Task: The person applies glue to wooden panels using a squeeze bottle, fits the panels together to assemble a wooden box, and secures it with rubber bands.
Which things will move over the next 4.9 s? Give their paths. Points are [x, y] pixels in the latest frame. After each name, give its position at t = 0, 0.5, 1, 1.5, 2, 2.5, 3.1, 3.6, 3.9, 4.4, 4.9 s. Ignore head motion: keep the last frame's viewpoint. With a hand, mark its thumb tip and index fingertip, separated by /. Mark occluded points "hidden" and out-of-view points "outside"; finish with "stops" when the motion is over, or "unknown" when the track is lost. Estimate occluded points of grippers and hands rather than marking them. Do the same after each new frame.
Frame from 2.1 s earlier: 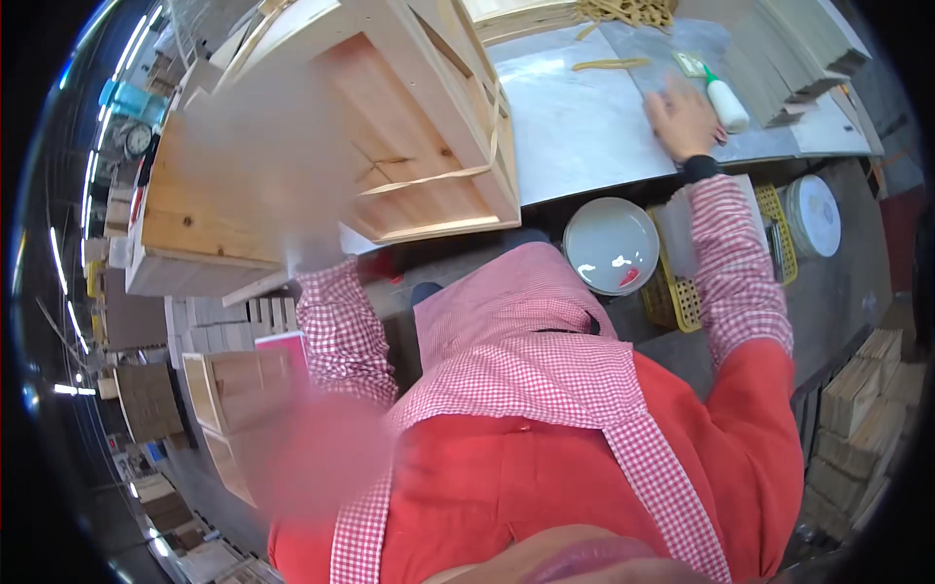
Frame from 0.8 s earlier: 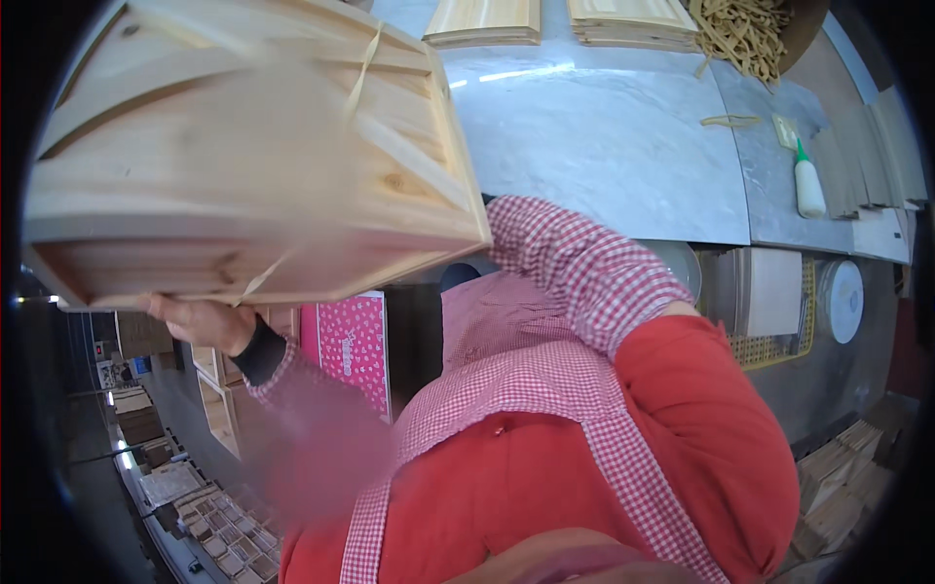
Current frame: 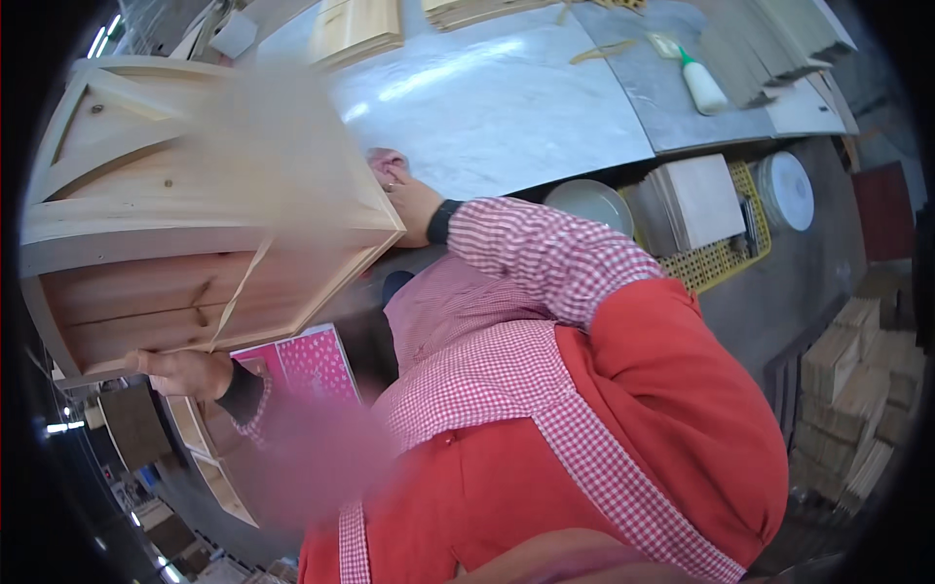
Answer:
wooden box with cross braces: [205, 212] [304, 139] [239, 377] [328, 354] [439, 348] [496, 132] [419, 249] [247, 351] [198, 74] [264, 128] [117, 67]
pink cloth rag: [386, 166] [654, 98] [682, 129] stops
tan rubber band: [245, 285] [372, 194] [381, 266] [384, 246] [404, 163] [403, 162] [423, 222] [360, 270] [257, 141] [293, 163] hidden
left hand: [125, 359]/[143, 332] [239, 220]/[256, 212] [213, 229]/[182, 221] [186, 170]/[172, 155] outside outside outside [189, 231]/[183, 216] [231, 87]/[244, 85] [278, 101]/[280, 111] [201, 20]/[221, 12]
right hand: [373, 223]/[359, 198] [641, 94]/[644, 74] outside/[399, 4] outside [465, 61]/[467, 85] [477, 48]/[480, 62] [537, 128]/[540, 138] [364, 110]/[360, 85] unknown

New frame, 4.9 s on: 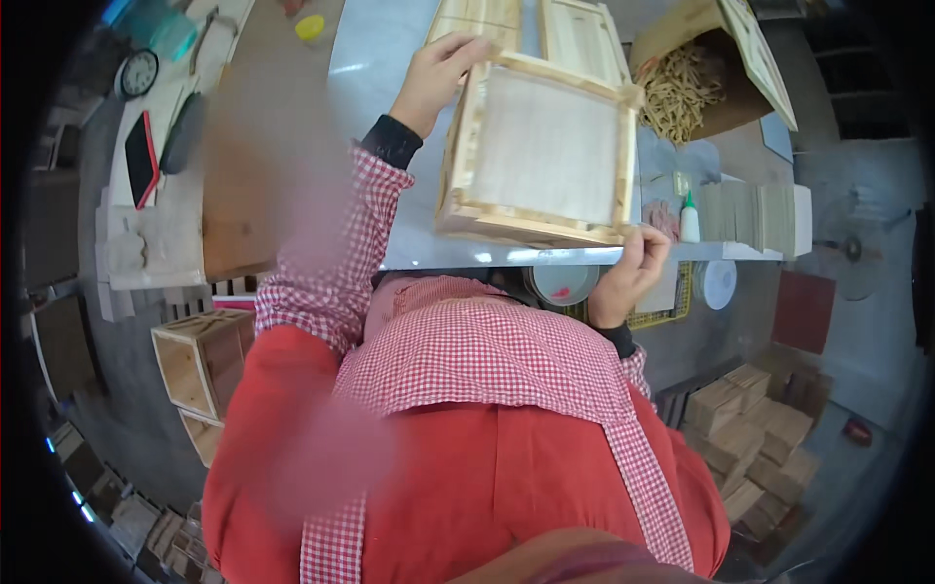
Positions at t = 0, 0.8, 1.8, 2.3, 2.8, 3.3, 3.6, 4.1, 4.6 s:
wooden box with cross braces: [541, 153] [569, 182] [564, 152] [524, 134] [558, 176] [617, 189] stops
tan rubber band: hidden hidden hidden hidden [677, 152] [738, 216] [728, 179] [708, 168] [743, 207]
left hand: [476, 42]/[491, 45] [472, 89]/[490, 90] [526, 21]/[521, 48] outside/[466, 18] [522, 65]/[532, 94] [725, 188]/[737, 114] unknown
right hand: [638, 235]/[636, 233] [639, 92]/[638, 107] [663, 72]/[654, 70] [647, 137]/[645, 127] [677, 161]/[676, 160] [727, 149]/[712, 137] [739, 172]/[727, 166] [727, 172]/[721, 174] [722, 213]/[731, 187]

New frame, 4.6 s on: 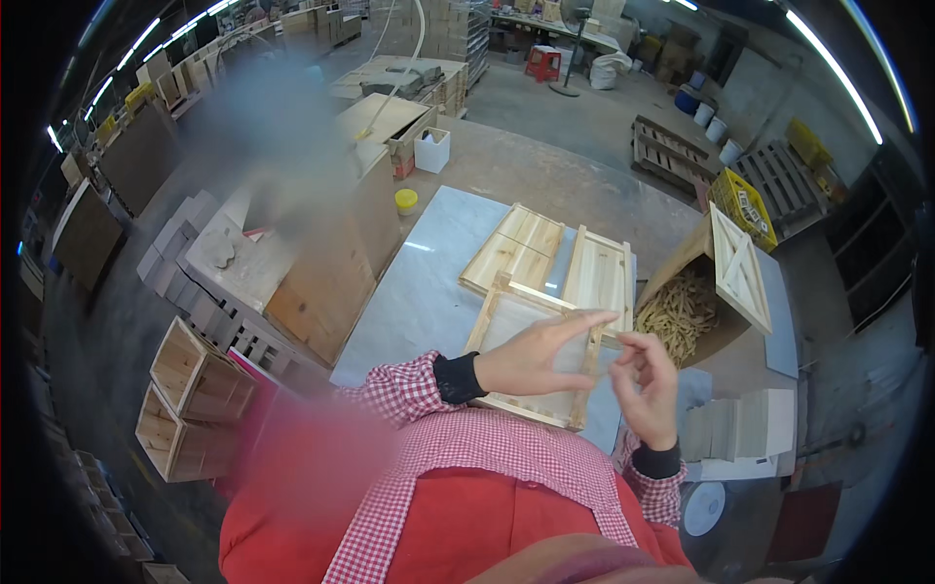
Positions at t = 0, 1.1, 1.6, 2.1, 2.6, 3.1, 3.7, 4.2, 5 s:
wooden box with cross braces: [533, 347] [533, 347] [533, 347] [533, 347] [533, 347] [533, 347] [533, 347] [533, 347] [563, 353]
tan rubber band: [611, 345] [569, 378] [573, 279] [542, 315] [549, 291] [555, 296] [521, 360] [522, 354] [543, 363]
left hand: [594, 367]/[611, 321] [553, 382]/[554, 377] [512, 251]/[493, 245] [485, 298]/[472, 294] [490, 276]/[477, 271] [499, 275]/[488, 271] [443, 369]/[454, 335] [460, 333]/[460, 322] [506, 350]/[507, 309]
right hand: [616, 367]/[621, 345] [585, 377]/[588, 352] [640, 309]/[659, 318] [604, 352]/[617, 357] [609, 327]/[627, 337] [607, 332]/[628, 341] [581, 417]/[595, 397] [578, 374]/[597, 379] [600, 377]/[610, 350]

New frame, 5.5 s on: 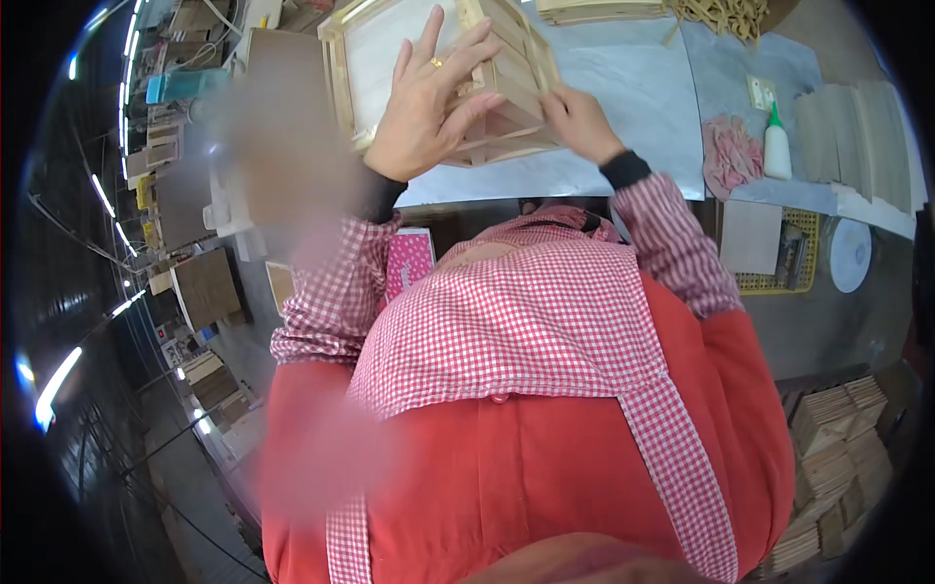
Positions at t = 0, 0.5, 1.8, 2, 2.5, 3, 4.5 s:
wooden box with cross braces: [435, 80] [421, 103] [454, 154] [440, 167] [446, 166] [472, 149] [407, 124]
tan rubber band: [489, 96] [429, 139] [495, 137] [480, 149] [478, 138] [508, 124] [428, 170]
tan rubber band: [511, 137] [484, 159] [454, 209] [444, 222] [425, 219] [448, 209] [466, 193]
left hand: [491, 96]/[502, 46] [353, 21]/outside [362, 120]/[388, 115] [338, 125]/[363, 118] [351, 104]/[382, 108] [403, 78]/[416, 78] [326, 111]/[358, 97]
right hand: [544, 100]/[550, 104] [521, 171]/[521, 174] [529, 55]/[530, 43] [546, 70]/[547, 79] [550, 129]/[543, 128] [562, 97]/[570, 72] [507, 70]/[516, 79]

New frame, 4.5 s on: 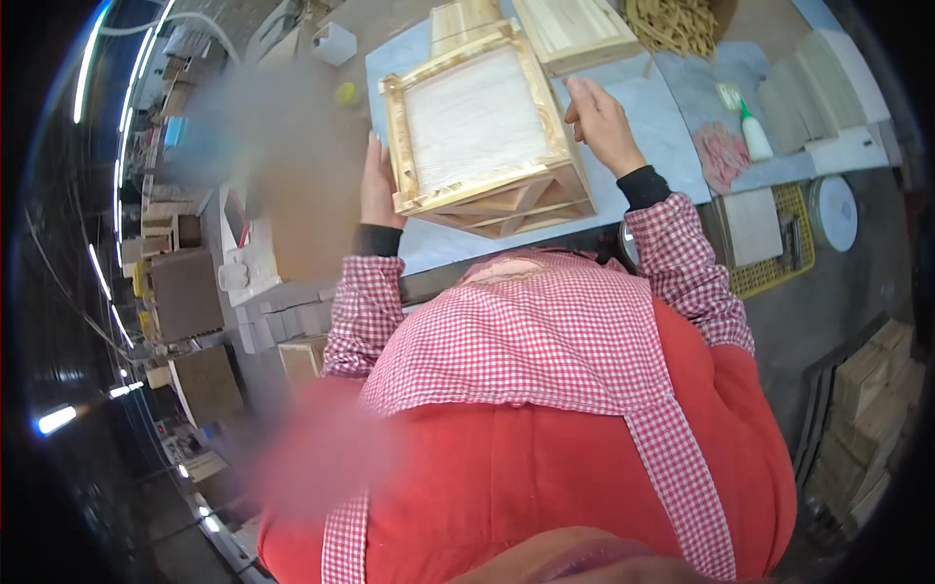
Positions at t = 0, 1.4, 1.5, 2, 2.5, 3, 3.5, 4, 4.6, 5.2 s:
wooden box with cross braces: [486, 134] [450, 116] [446, 134] [445, 135] [470, 145] [469, 145] [457, 193] [402, 235] [402, 219] [461, 148]
tan rubber band: [489, 197] [414, 47] [439, 133] [482, 225] [499, 231] hidden hidden hidden hidden hidden
left hand: [384, 136]/[411, 130] [327, 107]/[365, 82] [324, 138]/[376, 114] [348, 205]/[378, 173] [350, 114]/[369, 112] [361, 102]/[372, 92] [396, 134]/[400, 123] [384, 183]/[403, 171] [431, 239]/[440, 236] [395, 110]/[363, 82]
right hand: [570, 87]/[570, 101] [578, 39]/[532, 40] [555, 67]/[513, 59] [588, 149]/[564, 128] [509, 49]/[511, 31] [502, 49]/[502, 31] [433, 245]/[397, 240] [428, 248]/[394, 249] [433, 243]/[399, 241] [502, 35]/[492, 21]

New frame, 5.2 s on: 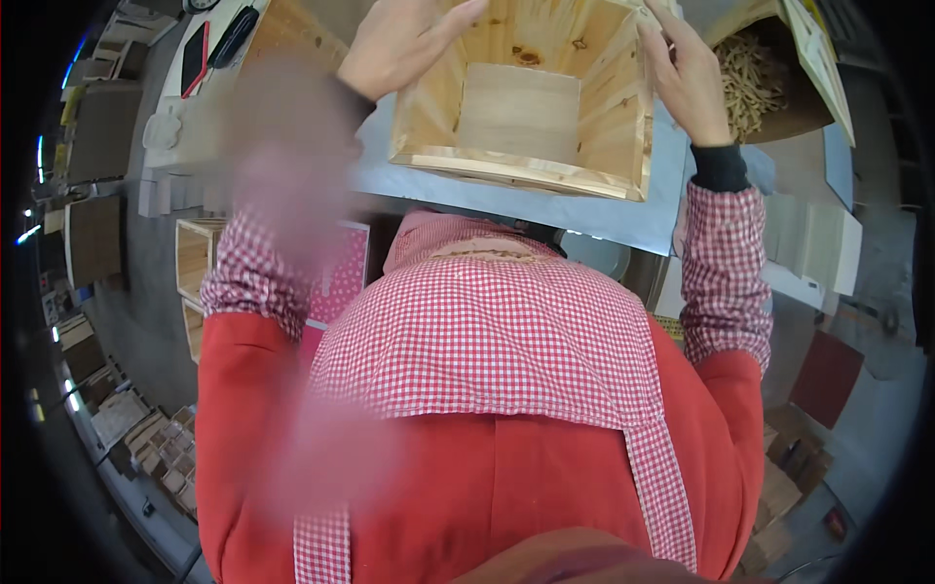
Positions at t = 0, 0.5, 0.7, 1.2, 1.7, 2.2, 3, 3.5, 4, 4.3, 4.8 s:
wooden box with cross braces: [526, 95] [578, 79] [614, 78] [567, 183] [373, 438] [264, 381] [242, 305] stops
small stack of framed wooden panels: [708, 73] [708, 73] [708, 73] [708, 73] [708, 73] [708, 73] [708, 73] [671, 9] [684, 21] [645, 76] [586, 190]
left hand: [486, 12]/outside [549, 33]/outside [627, 128]/[602, 64] [469, 164]/[451, 179] [339, 410]/[341, 394] [301, 395]/[305, 393] [293, 250]/[292, 240] [604, 50]/[594, 51] [597, 75]/[586, 77] [614, 177]/[636, 145] [577, 192]/[599, 177]
right hand: [652, 25]/[647, 4] [681, 55]/[676, 32] [636, 124]/[624, 121] [682, 162]/[683, 121] [443, 323]/[414, 279] [291, 337]/[281, 324] [508, 170]/[514, 171] [692, 65]/[692, 75] [683, 98]/[683, 111] [661, 171]/[662, 181] [630, 197]/[637, 203]

